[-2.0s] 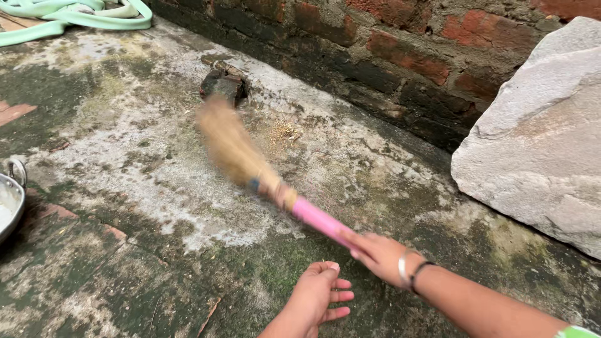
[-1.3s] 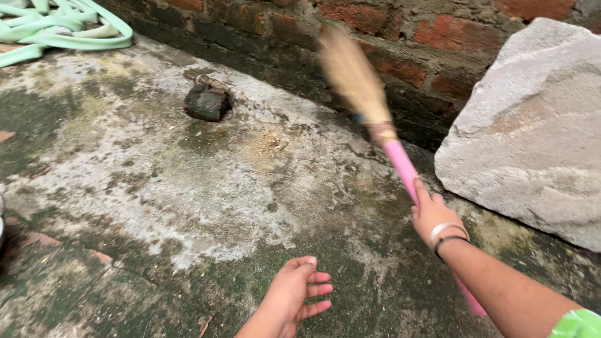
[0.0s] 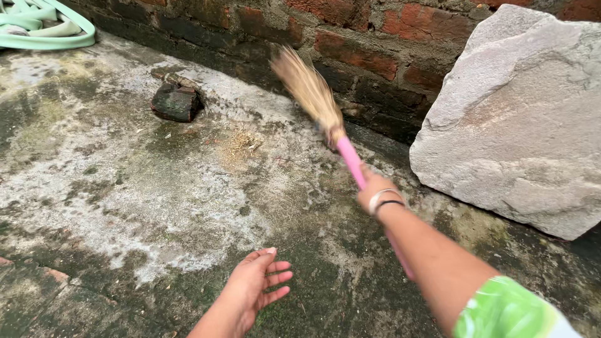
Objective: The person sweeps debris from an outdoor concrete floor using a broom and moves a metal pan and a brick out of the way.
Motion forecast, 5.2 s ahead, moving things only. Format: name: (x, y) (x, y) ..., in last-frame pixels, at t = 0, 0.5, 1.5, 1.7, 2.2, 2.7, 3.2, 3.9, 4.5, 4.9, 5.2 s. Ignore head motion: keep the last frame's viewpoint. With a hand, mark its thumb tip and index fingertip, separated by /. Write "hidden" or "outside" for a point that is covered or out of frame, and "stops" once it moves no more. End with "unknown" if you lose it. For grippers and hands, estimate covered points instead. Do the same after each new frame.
straw broom with pink handle: (345, 146) (282, 83) (332, 111) (321, 40) (281, 69) (260, 95) (316, 135) (345, 164) (339, 171) (331, 178) (308, 172)
left hand: (271, 252)/(276, 252) (265, 217)/(266, 217) (306, 178)/(309, 183) (300, 174)/(301, 175) (268, 175)/(270, 177) (255, 162)/(258, 166) (263, 165)/(267, 168) (302, 197)/(302, 201) (317, 222)/(316, 225) (328, 207)/(330, 216) (308, 210)/(304, 199)
right hand: (361, 195)/(362, 164) (287, 163)/(300, 132) (366, 156)/(361, 134) (355, 105)/(360, 77) (322, 111)/(318, 90) (286, 122)/(284, 106) (343, 171)/(347, 154) (388, 216)/(390, 196) (370, 238)/(377, 217) (322, 237)/(331, 230) (286, 243)/(298, 233)

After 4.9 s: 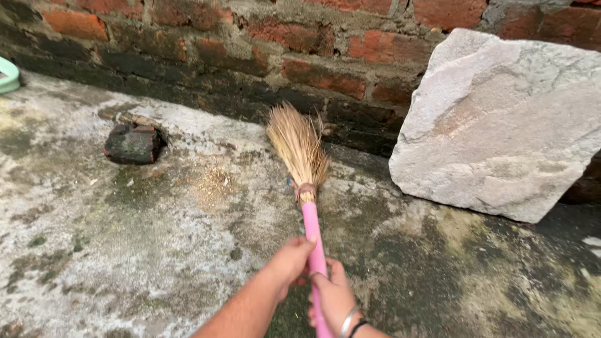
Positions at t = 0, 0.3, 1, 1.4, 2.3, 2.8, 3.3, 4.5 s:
straw broom with pink handle: (310, 210) (286, 208) (209, 258) (229, 303) (207, 253) (276, 289) (284, 260) (309, 263)
left hand: (314, 242)/(316, 249) (293, 248)/(285, 235) (188, 284)/(180, 262) (191, 330)/(197, 300) (187, 279)/(191, 255) (234, 317)/(257, 298) (251, 311)/(252, 278) (312, 314)/(288, 277)
right hand: (313, 274)/(320, 263) (279, 292)/(288, 275) (281, 262)/(281, 277) (248, 285)/(234, 306) (262, 264)/(257, 279) (292, 272)/(299, 289) (263, 258)/(264, 266) (299, 274)/(316, 275)

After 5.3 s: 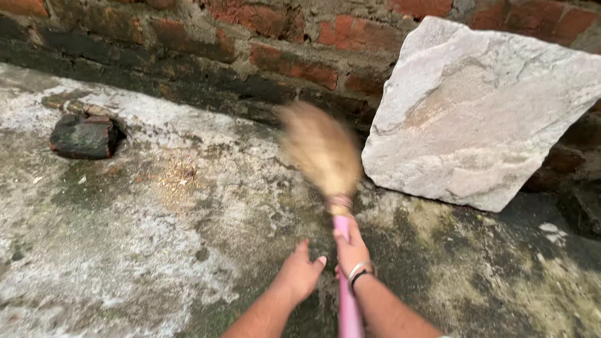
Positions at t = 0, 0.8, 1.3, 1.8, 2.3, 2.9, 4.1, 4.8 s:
straw broom with pink handle: (342, 223) (520, 201) (393, 231) (375, 256) (337, 228) (336, 197) (396, 245) outside
left hand: (323, 259)/(303, 239) (469, 263)/(451, 231) (421, 320)/(378, 260) (392, 289)/(373, 272) (364, 281)/(347, 274) (307, 261)/(301, 263) (410, 252)/(416, 260) outside
right hand: (334, 234)/(348, 217) (485, 208)/(523, 198) (390, 256)/(408, 216) (357, 262)/(378, 245) (331, 256)/(346, 219) (324, 215)/(340, 192) (405, 277)/(419, 249) outside

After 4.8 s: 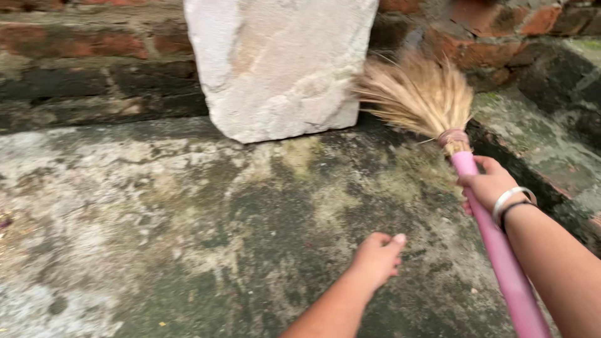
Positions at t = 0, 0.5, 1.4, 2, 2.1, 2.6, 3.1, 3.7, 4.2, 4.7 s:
straw broom with pink handle: (463, 161) (439, 157) (392, 185) (350, 193) (328, 206) (391, 222) (278, 249) (224, 253) (192, 245) (138, 213)
left hand: (404, 237)/(396, 241) (398, 226)/(396, 231) (414, 238)/(406, 234) (344, 234)/(336, 216) (329, 257)/(316, 240) (396, 276)/(373, 245) (309, 312)/(274, 275) (251, 317)/(212, 287) (196, 309)/(175, 275) (131, 260)/(143, 251)
right hand: (456, 182)/(468, 161) (440, 176)/(442, 163) (379, 201)/(392, 178) (330, 207)/(341, 196) (311, 230)/(328, 205) (381, 235)/(397, 216) (281, 279)/(288, 243) (220, 276)/(232, 243) (192, 259)/(204, 230) (142, 233)/(152, 210)

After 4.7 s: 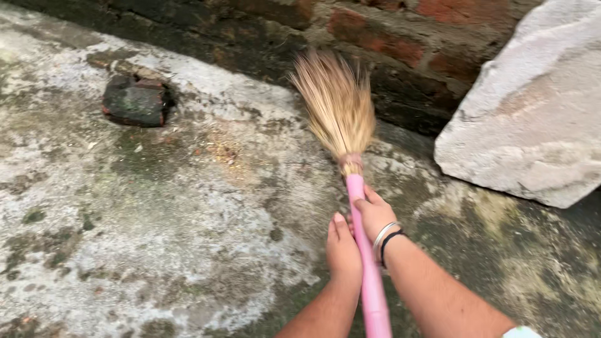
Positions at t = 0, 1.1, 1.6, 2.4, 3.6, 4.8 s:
straw broom with pink handle: (355, 183) (291, 130) (259, 110) (234, 89) (164, 35) (154, 50)
left hand: (340, 218)/(340, 214) (241, 177)/(251, 187) (226, 125)/(216, 142) (191, 99)/(186, 107) (124, 112)/(117, 113) (151, 93)/(84, 62)
right hand: (356, 202)/(361, 185) (294, 145)/(291, 125) (266, 129)/(262, 104) (258, 110)/(250, 96) (182, 50)/(186, 40) (172, 69)/(178, 68)

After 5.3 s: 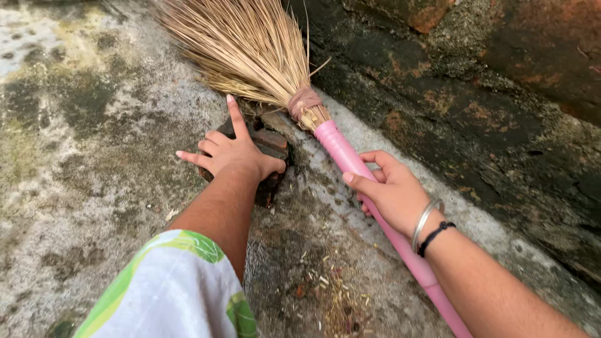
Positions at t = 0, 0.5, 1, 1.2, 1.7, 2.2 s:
straw broom with pink handle: (329, 133) (322, 122) (324, 138) (326, 139) (318, 143) (266, 146)
dark mossy brick: (249, 158) (243, 165) (243, 165) (238, 161) (120, 233) (83, 238)
left hand: (287, 166)/(224, 97) (277, 161)/(209, 102) (287, 181)/(220, 113) (279, 181)/(221, 106) (172, 239)/(82, 168) (146, 204)/(154, 204)
right hand: (346, 176)/(353, 162) (339, 169)/(348, 153) (340, 184)/(348, 168) (343, 185)/(351, 171) (335, 186)/(345, 173) (287, 195)/(296, 188)

